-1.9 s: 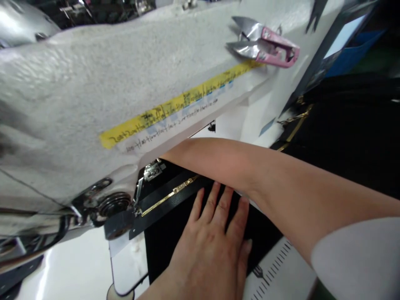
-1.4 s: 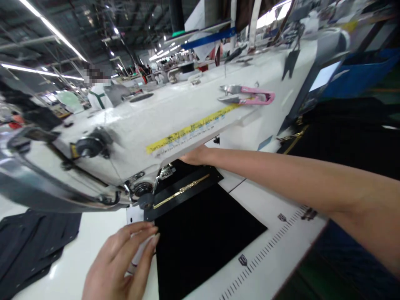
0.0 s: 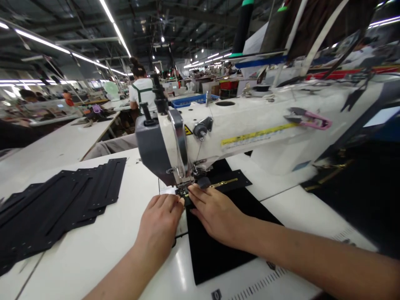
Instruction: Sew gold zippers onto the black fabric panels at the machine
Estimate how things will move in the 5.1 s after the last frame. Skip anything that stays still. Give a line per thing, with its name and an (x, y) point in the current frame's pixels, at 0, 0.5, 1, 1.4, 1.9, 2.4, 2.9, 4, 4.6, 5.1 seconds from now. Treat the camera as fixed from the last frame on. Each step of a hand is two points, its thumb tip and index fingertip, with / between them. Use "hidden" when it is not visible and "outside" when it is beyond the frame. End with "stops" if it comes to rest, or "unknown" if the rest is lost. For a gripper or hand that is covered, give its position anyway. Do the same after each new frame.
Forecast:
black fabric panel with framed gold zipper: (222, 204) (223, 205) (222, 199) (221, 197) (207, 227) (190, 256) (203, 259) (215, 240) (220, 243) (225, 236)
left hand: (178, 209)/(186, 204) (181, 207)/(184, 205) (181, 200)/(182, 204) (181, 199)/(181, 203) (179, 219)/(184, 215) (170, 228)/(182, 222) (188, 225)/(192, 227) (174, 212)/(180, 211) (182, 235)/(195, 222) (183, 236)/(196, 221)
right hand: (192, 209)/(188, 195) (194, 207)/(186, 196) (192, 204)/(185, 196) (191, 204)/(182, 196) (215, 249)/(210, 211) (240, 249)/(229, 256) (231, 213)/(229, 224) (153, 282)/(158, 247) (237, 179)/(225, 178) (227, 179)/(227, 178)

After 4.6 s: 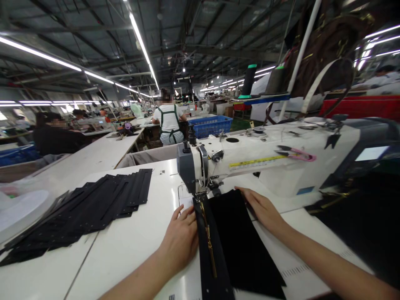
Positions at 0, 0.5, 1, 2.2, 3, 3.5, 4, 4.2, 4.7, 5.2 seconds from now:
black fabric panel with framed gold zipper: (228, 242) (232, 238) (228, 235) (228, 234) (227, 225) (228, 228) (227, 230) (226, 222) (221, 209) (217, 205)
left hand: (199, 230)/(209, 222) (199, 231)/(210, 222) (196, 218)/(202, 211) (199, 222)/(207, 216) (210, 246)/(206, 248) (209, 255)/(216, 249) (208, 250)/(216, 245) (207, 242)/(214, 238) (205, 222)/(209, 220) (199, 213)/(204, 211)
right hand: (244, 192)/(234, 192) (236, 193)/(236, 192) (212, 215)/(205, 203) (211, 233)/(214, 228) (217, 225)/(227, 242) (221, 267)/(214, 261) (215, 234)/(207, 216) (213, 228)/(206, 212) (208, 211)/(203, 205) (206, 206)/(207, 199)

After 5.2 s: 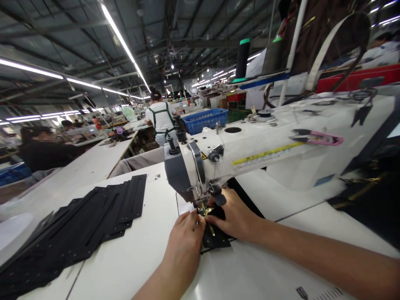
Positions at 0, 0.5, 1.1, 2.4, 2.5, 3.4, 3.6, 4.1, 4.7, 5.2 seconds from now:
black fabric panel with framed gold zipper: (222, 212) (223, 212) (223, 212) (228, 205) (228, 204) (226, 201) (227, 201) (226, 197) stops
left hand: (201, 226)/(207, 222) (201, 227)/(208, 224) (199, 229)/(208, 222) (201, 233)/(210, 227) (201, 232)/(211, 227) (204, 230)/(207, 225) (205, 225)/(207, 222) (202, 218)/(204, 219) (198, 217)/(202, 219) (196, 215)/(201, 218)
right hand: (208, 214)/(209, 206) (210, 213)/(209, 205) (209, 200)/(210, 201) (217, 232)/(205, 224) (218, 232)/(206, 224) (216, 228)/(204, 219) (215, 221)/(203, 216) (214, 216)/(202, 214) (210, 215)/(205, 216) (209, 212)/(203, 215)

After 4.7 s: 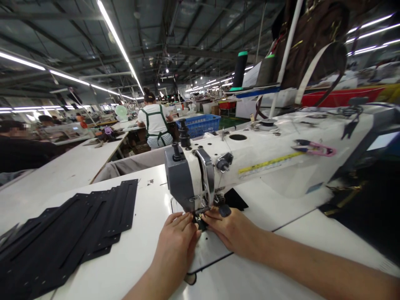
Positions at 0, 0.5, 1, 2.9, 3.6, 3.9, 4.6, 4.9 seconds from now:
black fabric panel with framed gold zipper: (225, 204) (223, 204) (228, 205) hidden (245, 235) (245, 233) (239, 226) (238, 226)
left hand: (198, 229)/(202, 230) (195, 226)/(200, 230) (222, 256)/(226, 247) (199, 249)/(204, 239) (200, 237)/(205, 231) (202, 236)/(205, 232) (197, 228)/(202, 228) (196, 225)/(202, 227)
right hand: (211, 225)/(204, 227) (209, 223)/(202, 226) (247, 224)/(246, 227) unknown

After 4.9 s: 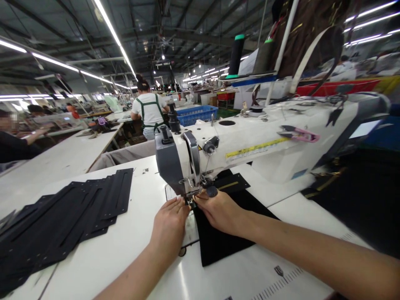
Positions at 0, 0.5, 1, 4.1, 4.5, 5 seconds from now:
black fabric panel with framed gold zipper: (225, 208) (227, 208) (246, 223) hidden hidden hidden
left hand: (187, 208)/(192, 210) (187, 211)/(192, 210) (180, 226)/(187, 216) unknown
right hand: (202, 206)/(195, 206) (202, 206)/(194, 206) (208, 235)/(214, 200) outside outside outside

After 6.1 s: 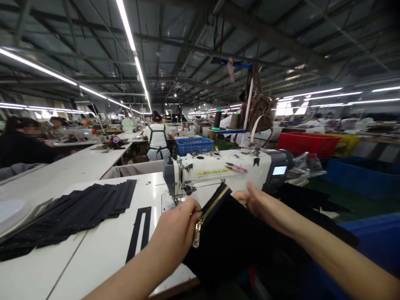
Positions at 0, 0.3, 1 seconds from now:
black fabric panel with gold zipper: (228, 238) (228, 241) (207, 242)
left hand: (195, 212)/(198, 218) (189, 230)/(192, 229) (192, 261)/(184, 218)
right hand: (242, 189)/(232, 212) (212, 200)/(215, 205) (185, 215)/(187, 213)

